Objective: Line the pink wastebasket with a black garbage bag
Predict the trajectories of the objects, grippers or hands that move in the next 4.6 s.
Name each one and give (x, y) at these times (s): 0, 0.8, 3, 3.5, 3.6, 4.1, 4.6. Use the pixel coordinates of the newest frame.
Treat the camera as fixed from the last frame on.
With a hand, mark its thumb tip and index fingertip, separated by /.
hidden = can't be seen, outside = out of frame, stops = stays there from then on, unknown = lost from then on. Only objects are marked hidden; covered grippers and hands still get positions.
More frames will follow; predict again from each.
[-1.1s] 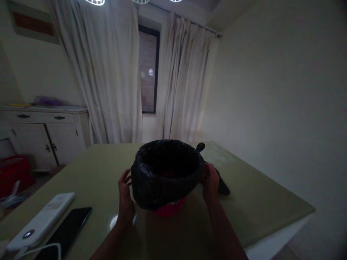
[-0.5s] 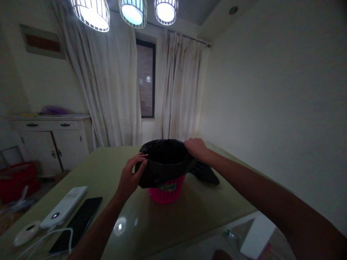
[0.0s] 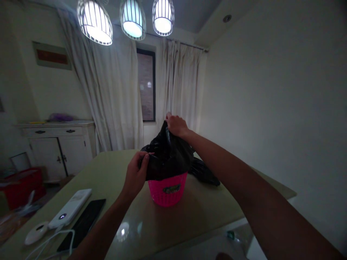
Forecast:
open black garbage bag: (168, 155) (167, 146) (125, 184) stops
knotted black garbage bag: (204, 173) (204, 173) hidden (165, 132) (164, 136) (161, 146) (165, 152)
pink plastic wastebasket: (167, 183) (167, 183) (167, 172) (169, 180) stops
left hand: (149, 155)/(151, 157) (139, 138)/(141, 144) (152, 167)/(156, 163) (144, 131)/(147, 134) (149, 132)/(144, 130) (154, 145)/(148, 136) (154, 145)/(147, 130)

